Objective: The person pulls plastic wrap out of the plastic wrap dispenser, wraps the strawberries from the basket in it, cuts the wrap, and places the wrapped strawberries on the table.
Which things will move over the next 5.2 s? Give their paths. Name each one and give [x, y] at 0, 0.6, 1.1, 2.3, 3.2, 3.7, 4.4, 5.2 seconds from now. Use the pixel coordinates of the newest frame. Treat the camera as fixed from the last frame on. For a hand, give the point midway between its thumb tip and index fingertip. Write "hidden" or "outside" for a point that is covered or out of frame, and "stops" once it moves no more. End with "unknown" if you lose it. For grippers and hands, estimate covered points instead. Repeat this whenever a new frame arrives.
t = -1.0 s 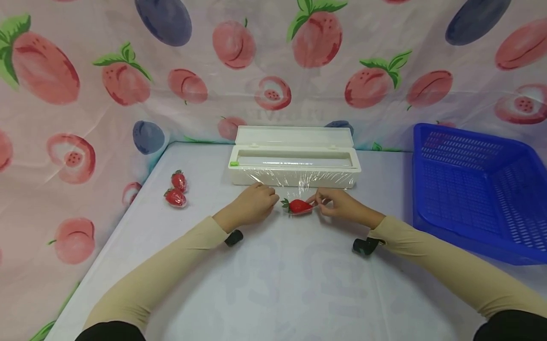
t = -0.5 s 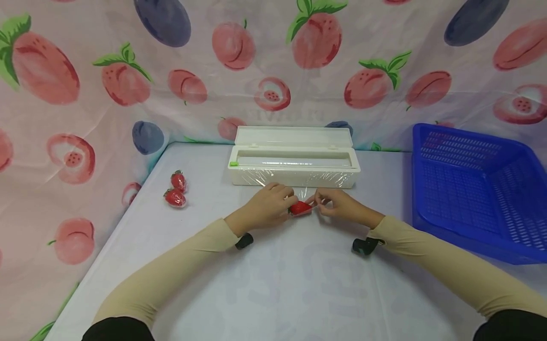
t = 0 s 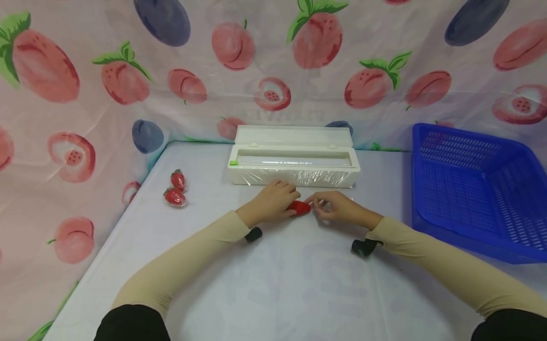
red strawberry with green leaves: [299, 207] [299, 209] [298, 204] [299, 204] [297, 201] [298, 200] [296, 198] [295, 195]
left hand: [297, 205] [297, 208] [295, 203] [296, 203] [297, 200] [299, 196] [294, 189] [286, 190]
right hand: [319, 210] [320, 215] [320, 215] [321, 207] [328, 185] [307, 203] [302, 198] [302, 196]

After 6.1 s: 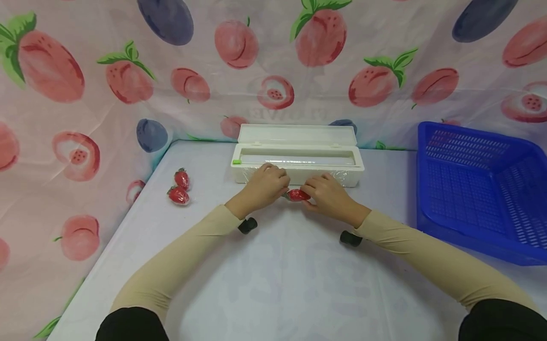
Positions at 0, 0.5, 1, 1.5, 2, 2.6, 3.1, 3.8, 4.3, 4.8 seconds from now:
right hand: [304, 196] [303, 194] [304, 194] [303, 192] [303, 190] [299, 188] [299, 189] [299, 188] stops

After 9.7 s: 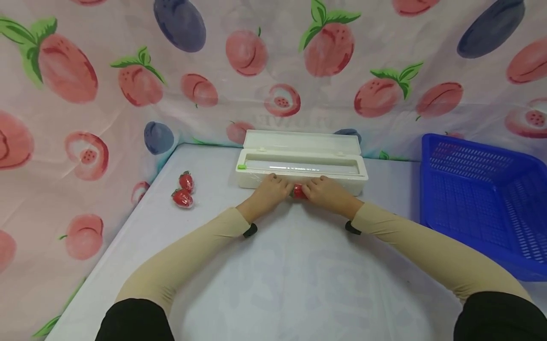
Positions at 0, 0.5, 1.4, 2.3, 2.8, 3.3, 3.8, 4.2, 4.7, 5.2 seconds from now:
clear plastic wrap sheet: [298, 182] [298, 183] [298, 186] [326, 186] stops
left hand: [287, 187] [287, 190] [282, 193] [242, 169] [247, 170] stops
right hand: [310, 188] [309, 187] [310, 196] [259, 170] [244, 171] [248, 170] [248, 172] [257, 174] [263, 170] [265, 170]

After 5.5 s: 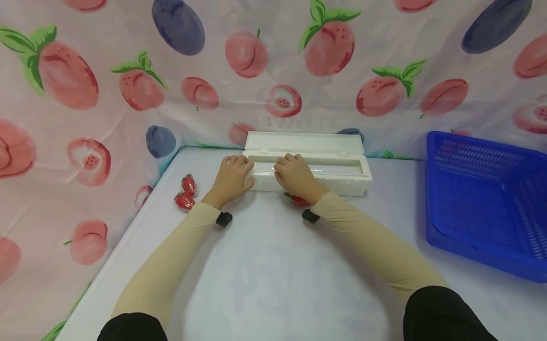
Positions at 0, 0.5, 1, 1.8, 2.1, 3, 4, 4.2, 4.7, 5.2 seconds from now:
clear plastic wrap sheet: [278, 187] [278, 187] [278, 187] [278, 187] [278, 187] [278, 187] [296, 189] [298, 187] [300, 189] [298, 194]
left hand: [253, 173] [253, 173] [253, 173] [253, 172] [253, 173] [253, 173] [291, 193] [295, 194] [294, 197] [292, 201]
right hand: [279, 171] [294, 172] [314, 173] [340, 174] [355, 175] [362, 171] [307, 197] [308, 195] [307, 199] [308, 206]

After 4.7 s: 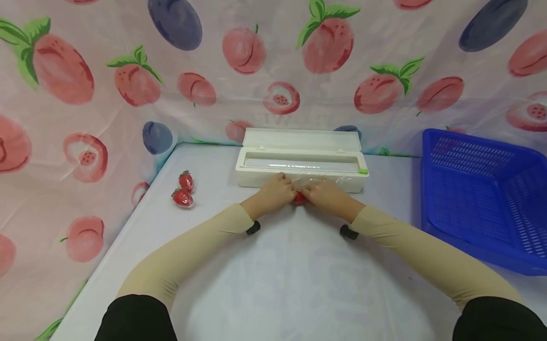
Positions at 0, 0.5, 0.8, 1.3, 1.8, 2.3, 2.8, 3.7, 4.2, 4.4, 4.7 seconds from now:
red strawberry with green leaves: [300, 198] [297, 202] [298, 210] [300, 210] [299, 208] [297, 206] stops
clear plastic wrap sheet: [301, 186] [298, 190] [299, 198] [300, 204] stops
left hand: [292, 194] [290, 198] [288, 206] [294, 209] [292, 210] [291, 208] stops
right hand: [305, 196] [306, 203] [308, 212] [308, 211] [304, 209] [303, 207] [302, 207] [301, 201] [301, 205] stops

